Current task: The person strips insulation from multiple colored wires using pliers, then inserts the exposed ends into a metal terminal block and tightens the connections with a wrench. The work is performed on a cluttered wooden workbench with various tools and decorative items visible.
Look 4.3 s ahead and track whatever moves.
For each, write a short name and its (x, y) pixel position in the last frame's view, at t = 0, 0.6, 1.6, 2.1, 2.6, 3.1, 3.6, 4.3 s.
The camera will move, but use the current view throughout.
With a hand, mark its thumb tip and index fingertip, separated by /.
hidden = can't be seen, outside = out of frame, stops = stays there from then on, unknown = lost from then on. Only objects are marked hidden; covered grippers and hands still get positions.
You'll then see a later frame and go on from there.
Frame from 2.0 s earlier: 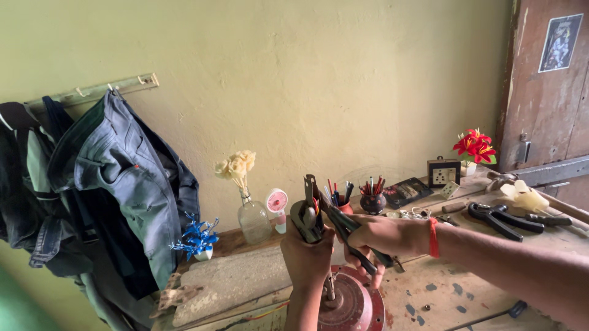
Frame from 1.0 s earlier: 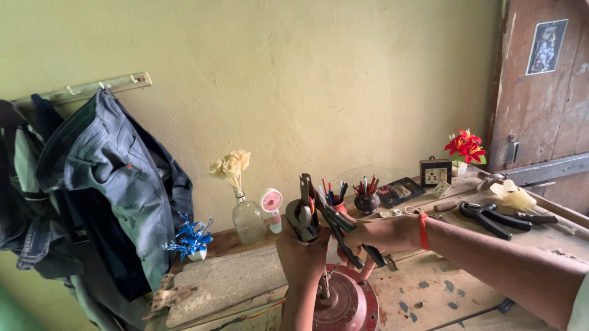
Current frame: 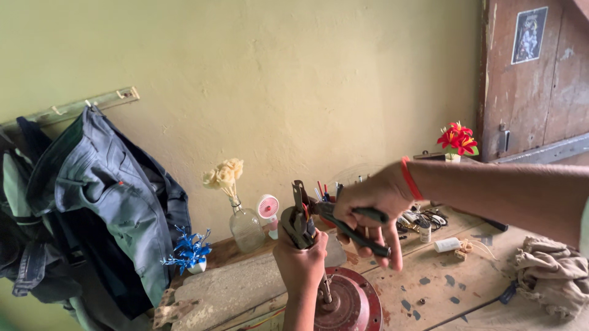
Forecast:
black-handled pliers: (342, 219) (330, 230) (340, 213) (335, 226) (378, 254) (385, 267) (388, 272) (388, 272)
small metal nut: (421, 301) (421, 301) (421, 301) (421, 301) (421, 301) (421, 301) (417, 288) (322, 209)
right hand: (353, 226)/(354, 243) (337, 256)/(322, 244) (343, 229)/(348, 233) (342, 249)/(339, 255) (395, 274)/(400, 264) (401, 283)/(395, 253) (418, 295)/(417, 293) (331, 211)/(327, 207)

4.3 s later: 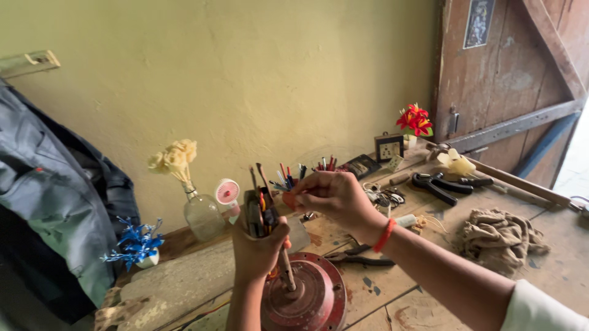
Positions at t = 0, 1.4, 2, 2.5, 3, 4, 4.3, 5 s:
small metal nut: (294, 195) (263, 218) (267, 216) hidden hidden hidden hidden hidden
right hand: (301, 198)/(296, 194) (284, 199)/(280, 191) (281, 192)/(280, 194) (277, 183)/(282, 196) (281, 193)/(280, 197) (278, 207)/(278, 196) (280, 194)/(279, 191) (281, 198)/(278, 193)

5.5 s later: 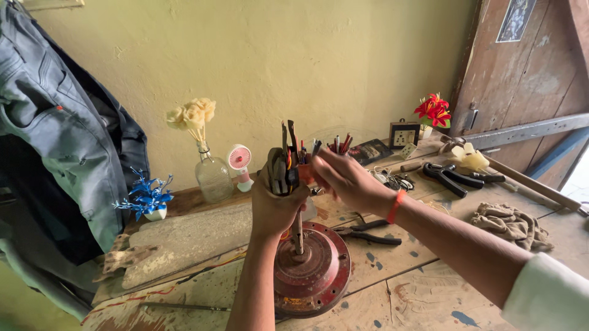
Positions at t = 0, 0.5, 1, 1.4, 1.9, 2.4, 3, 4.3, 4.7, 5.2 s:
black-handled pliers: (364, 233) (359, 233) (357, 215) (346, 183) (336, 180) (329, 183) (325, 182) (324, 187) (320, 186) (325, 182)
right hand: (319, 164)/(322, 177) (370, 246)/(371, 231) (365, 220)/(375, 226) (365, 185)/(341, 189) (359, 186)/(331, 193) (353, 191)/(324, 195) (349, 184)/(320, 190) (335, 190)/(322, 199) (325, 189)/(312, 199) (325, 169)/(332, 200)

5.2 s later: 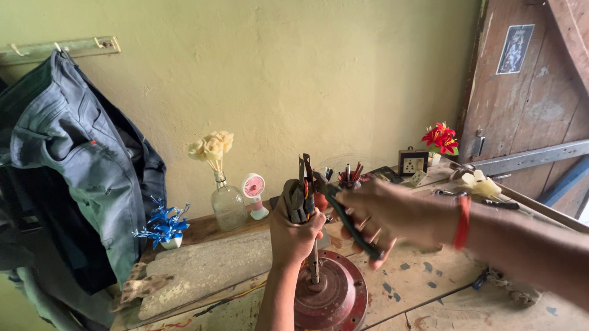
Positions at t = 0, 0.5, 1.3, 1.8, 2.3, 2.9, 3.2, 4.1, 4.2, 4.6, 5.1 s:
black-handled pliers: (342, 210) (363, 189) (354, 198) (340, 202) (341, 200) (337, 202) (337, 201) (328, 196) (326, 197) (328, 196) (326, 192)
right hand: (341, 195)/(349, 225) (329, 171)/(350, 194) (352, 228)/(335, 218) (348, 234)/(327, 193) (343, 233)/(329, 196) (338, 236)/(326, 198) (337, 237)/(324, 194) (339, 233)/(324, 205) (343, 236)/(331, 221) (345, 226)/(345, 224) (352, 219)/(346, 221)

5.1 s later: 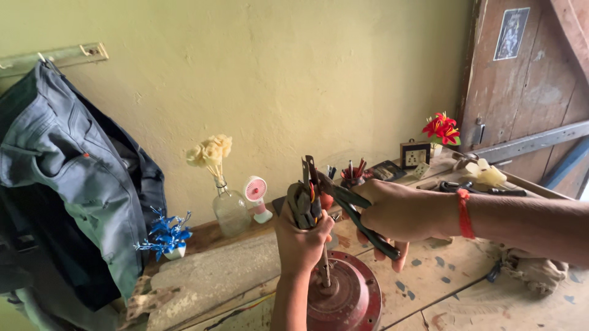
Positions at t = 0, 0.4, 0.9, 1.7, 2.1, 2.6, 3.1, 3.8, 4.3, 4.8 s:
black-handled pliers: (351, 205) (372, 221) (404, 252) (416, 269) (415, 267) (413, 267) (407, 272) (423, 286) stops
adjustable wrench: (300, 206) (305, 208) (318, 209) (322, 211) (350, 281) (365, 297) (367, 302) (373, 311) (374, 309) (380, 320)
small metal bolt: hidden hidden (388, 239) (388, 239) (388, 239) (388, 239) (388, 239) (384, 234) (381, 231) (353, 247)
left hand: (333, 216)/(323, 196) (332, 214)/(322, 198) (332, 213)/(322, 204) (334, 228)/(300, 204) (368, 307)/(325, 260) (381, 319)/(346, 265) (385, 316)/(355, 272) (386, 301)/(358, 282) (376, 292)/(353, 283) (353, 280)/(340, 268)
right hand: (368, 225)/(361, 226) (374, 238)/(350, 219) (403, 268)/(396, 255) (398, 276)/(399, 256) (399, 273)/(400, 254) (397, 270)/(399, 253) (394, 269)/(399, 254) (383, 235)/(380, 220) (377, 230)/(378, 226) (355, 238)/(357, 236)

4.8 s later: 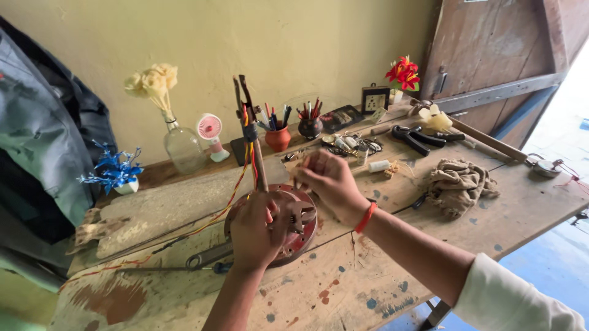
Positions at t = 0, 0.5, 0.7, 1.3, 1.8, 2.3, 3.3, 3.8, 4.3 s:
small metal bolt: (296, 178) (284, 171) (281, 155) (276, 96) (278, 96) (279, 91) (273, 90) (274, 96) (275, 98)
left hand: (289, 203)/(279, 193) (282, 178)/(282, 166) (255, 154)/(250, 149) (233, 94)/(225, 93) (231, 71)/(228, 62) (277, 82)/(273, 73) (268, 80)/(272, 78) (254, 103)/(257, 93) (268, 111)/(267, 100)
right hand: (298, 170)/(302, 169) (294, 173)/(289, 171) (296, 152)/(289, 152) (282, 98)/(276, 91) (289, 94)/(280, 89) (291, 90)/(282, 87) (283, 89)/(276, 88) (286, 90)/(277, 88) (294, 94)/(283, 92)

